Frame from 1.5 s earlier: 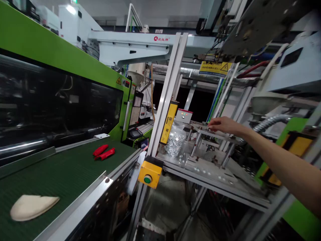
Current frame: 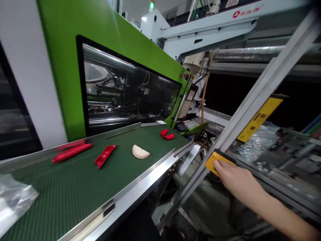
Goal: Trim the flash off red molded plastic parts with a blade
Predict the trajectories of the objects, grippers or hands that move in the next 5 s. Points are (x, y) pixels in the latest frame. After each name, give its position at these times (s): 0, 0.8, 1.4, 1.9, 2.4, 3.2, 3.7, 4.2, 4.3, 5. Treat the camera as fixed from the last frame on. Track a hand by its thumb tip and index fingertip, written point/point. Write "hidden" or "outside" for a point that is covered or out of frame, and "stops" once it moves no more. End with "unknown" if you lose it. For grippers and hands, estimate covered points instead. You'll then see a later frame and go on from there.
red molded plastic part: (105, 156) (102, 168) hidden hidden hidden outside outside hidden hidden hidden
trimming knife with beige handle: (93, 224) (93, 224) (93, 224) (109, 219) (104, 236) outside outside outside outside outside
right hand: (225, 174)/(220, 175) (99, 169)/(98, 165) unknown

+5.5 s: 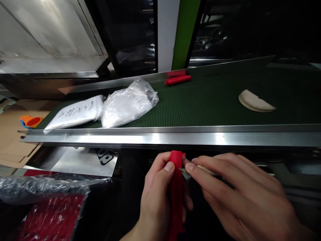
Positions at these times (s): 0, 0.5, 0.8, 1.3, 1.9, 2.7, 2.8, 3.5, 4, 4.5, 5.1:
red molded plastic part: (176, 194) (168, 183) (163, 177) (160, 170) (177, 189) (168, 189) (168, 189) (167, 206) (177, 217) (169, 216) (172, 213)
trimming knife with beige handle: (205, 171) (199, 189) (195, 195) (188, 200) (207, 154) (203, 160) (203, 160) (209, 167) (196, 151) (204, 167) (207, 167)
left hand: (171, 159)/(185, 163) (165, 149)/(178, 152) (159, 144)/(173, 148) (154, 139)/(169, 142) (178, 161)/(185, 160) (187, 176)/(177, 169) (186, 176)/(177, 169) (178, 188)/(185, 177) (182, 214)/(190, 193) (174, 188)/(187, 186) (170, 187)/(186, 188)
right hand: (209, 181)/(187, 169) (201, 197)/(180, 192) (197, 203)/(176, 196) (195, 205)/(183, 191) (183, 155)/(183, 160) (202, 170)/(186, 160) (202, 170)/(187, 161) (206, 178)/(189, 168) (209, 168)/(196, 156) (207, 178)/(189, 172) (214, 181)/(196, 172)

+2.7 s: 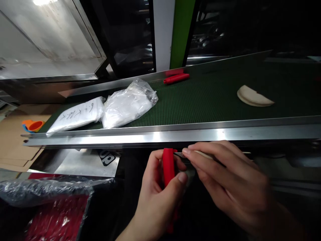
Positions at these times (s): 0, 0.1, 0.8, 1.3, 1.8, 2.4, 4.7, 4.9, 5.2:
red molded plastic part: (170, 184) (170, 184) (169, 199) (179, 209) (171, 209) (174, 206) (159, 142) (166, 86) (184, 95)
trimming knife with beige handle: (203, 155) (203, 154) (209, 161) (196, 146) (204, 162) (207, 161) hidden (267, 176) (319, 80)
left hand: (188, 171)/(178, 164) (187, 170)/(178, 164) (179, 183)/(186, 171) (184, 206)/(191, 186) (176, 182)/(188, 180) (172, 181)/(187, 182) (154, 119)/(162, 115) (176, 93)/(171, 79) (184, 97)/(184, 90)
right hand: (202, 165)/(187, 155) (203, 165)/(187, 156) (206, 172)/(190, 163) (209, 163)/(196, 151) (208, 172)/(190, 166) (214, 175)/(196, 166) unknown

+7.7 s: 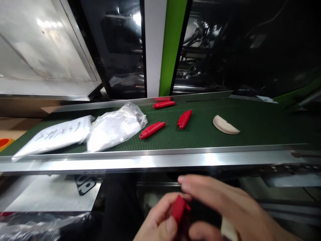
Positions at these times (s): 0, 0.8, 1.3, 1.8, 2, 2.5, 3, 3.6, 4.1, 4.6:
red molded plastic part: (172, 193) outside outside outside (143, 240) (134, 229) (133, 220) outside outside outside
trimming knife with beige handle: (229, 229) (160, 195) (160, 198) (160, 198) (157, 212) outside (166, 216) (179, 185) (167, 197) (175, 197)
right hand: (195, 223)/(181, 196) (177, 205)/(156, 195) (178, 207)/(159, 198) (179, 207)/(160, 198) (176, 216)/(156, 209) outside unknown

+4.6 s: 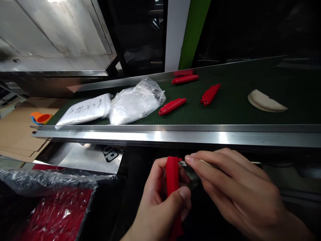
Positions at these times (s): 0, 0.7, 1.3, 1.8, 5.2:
red molded plastic part: (174, 196) (179, 200) (180, 206) (183, 209) (183, 111)
red molded plastic part: (210, 94) (210, 94) (210, 94) (210, 94) (208, 154)
trimming knife with beige handle: (205, 162) (193, 164) (199, 166) (211, 166) hidden
left hand: (190, 184)/(182, 169) (182, 195)/(194, 177) (181, 196)/(201, 184) (181, 193)/(202, 186) (216, 138)/(205, 142)
right hand: (207, 175)/(190, 162) (214, 180)/(195, 169) (218, 178)/(202, 168) (215, 176)/(197, 169) unknown

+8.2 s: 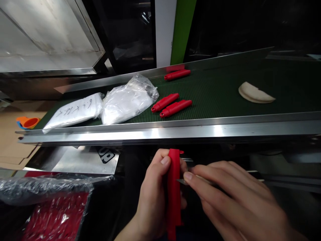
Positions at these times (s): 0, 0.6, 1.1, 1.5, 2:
red molded plastic part: (174, 193) (164, 170) (177, 189) (175, 193) (172, 191)
trimming knife with beige handle: (202, 179) (197, 200) (203, 156) (211, 149) (201, 157)
left hand: (167, 155)/(179, 166) (157, 135)/(167, 147) (172, 152)/(184, 161) (194, 181)/(183, 176) (187, 176)/(178, 171)
right hand: (207, 190)/(186, 182) (207, 207)/(182, 203) (178, 174)/(179, 146) (197, 153)/(194, 139) (203, 168)/(186, 158)

